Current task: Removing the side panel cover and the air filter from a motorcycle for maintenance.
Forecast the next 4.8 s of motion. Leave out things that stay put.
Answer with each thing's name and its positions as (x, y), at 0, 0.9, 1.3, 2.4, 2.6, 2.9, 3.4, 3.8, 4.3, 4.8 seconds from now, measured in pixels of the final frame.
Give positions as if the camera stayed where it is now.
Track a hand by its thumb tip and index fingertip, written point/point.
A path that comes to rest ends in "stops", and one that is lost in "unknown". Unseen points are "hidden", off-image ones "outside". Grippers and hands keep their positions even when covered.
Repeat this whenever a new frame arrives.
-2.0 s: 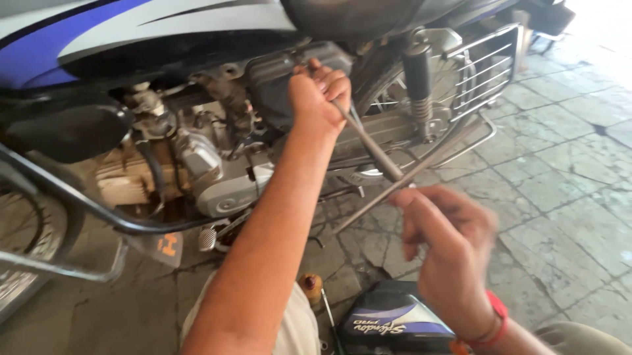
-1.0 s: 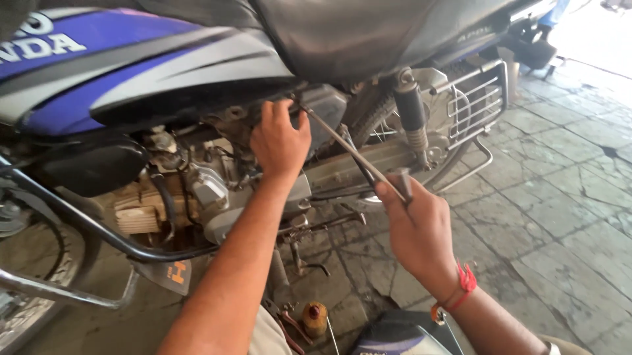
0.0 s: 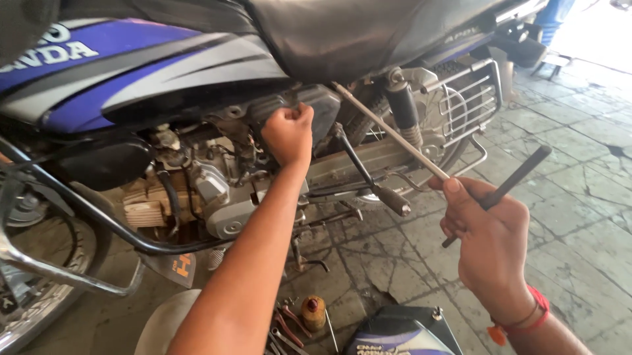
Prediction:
metal T-handle socket wrench: (415, 153) (386, 267) (377, 262) (392, 255) (379, 252) (383, 264) stops
black plastic air filter cover: (314, 116) (314, 116) (314, 116) (314, 116) (314, 116) (314, 116) (308, 122) (305, 119) (314, 122) (357, 154)
left hand: (304, 104)/(300, 119) (310, 263)/(304, 265) (299, 266)/(295, 267) (297, 265)/(293, 269) (298, 239)/(283, 240) (301, 177)/(298, 178) (308, 169)/(302, 160) (313, 164)/(306, 155) (314, 162)/(306, 153) (315, 181)/(322, 180)
right hand: (452, 181)/(435, 185) (408, 290)/(396, 293) (394, 281)/(393, 287) (423, 255)/(424, 249) (411, 239)/(407, 236) (397, 188)/(389, 188) (338, 119)/(348, 87) (328, 89)/(344, 86) (333, 108)/(358, 102) (382, 136)/(406, 153)

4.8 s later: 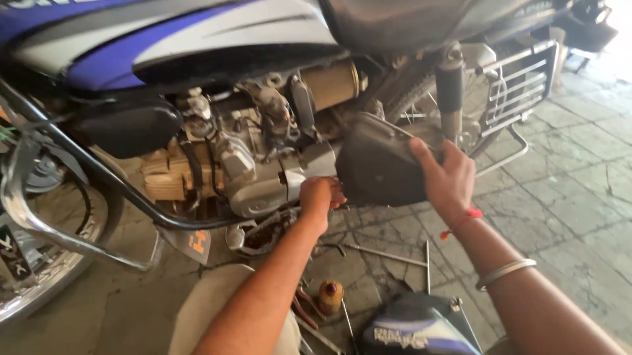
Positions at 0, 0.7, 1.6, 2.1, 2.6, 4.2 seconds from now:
black plastic air filter cover: (387, 163) (404, 261) (397, 250) stops
pleated cylindrical air filter: (329, 85) (329, 85) (329, 85) (352, 83) (348, 86) (402, 93)
left hand: (330, 181)/(337, 181) (332, 215)/(331, 217) (335, 222)/(333, 225) (336, 225)/(334, 227) (334, 226)/(332, 228) (370, 149)/(356, 135)
right hand: (411, 143)/(434, 161) (432, 244)/(441, 267) (390, 175)/(397, 175) (355, 102)/(384, 88) (349, 102)/(382, 94) (407, 94)/(407, 89)

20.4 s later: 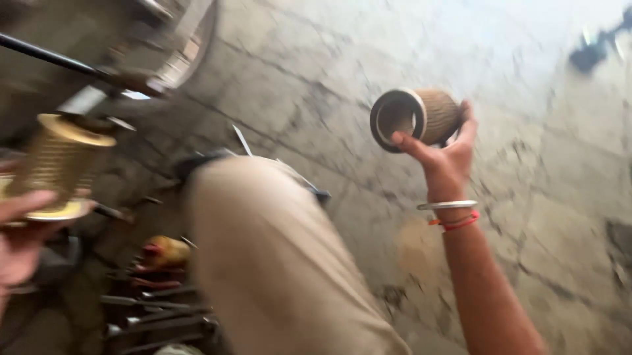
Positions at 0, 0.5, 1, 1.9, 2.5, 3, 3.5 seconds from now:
pleated cylindrical air filter: (417, 118) outside outside (23, 115) (115, 315) (82, 289) hidden
perforated brass-colored filter core: hidden (43, 84) (32, 72) outside hidden hidden hidden
right hand: (397, 137)/(464, 100) (178, 27)/outside (121, 78)/outside (99, 132)/(50, 22) (76, 53)/(68, 31) (94, 51)/(91, 30) unknown

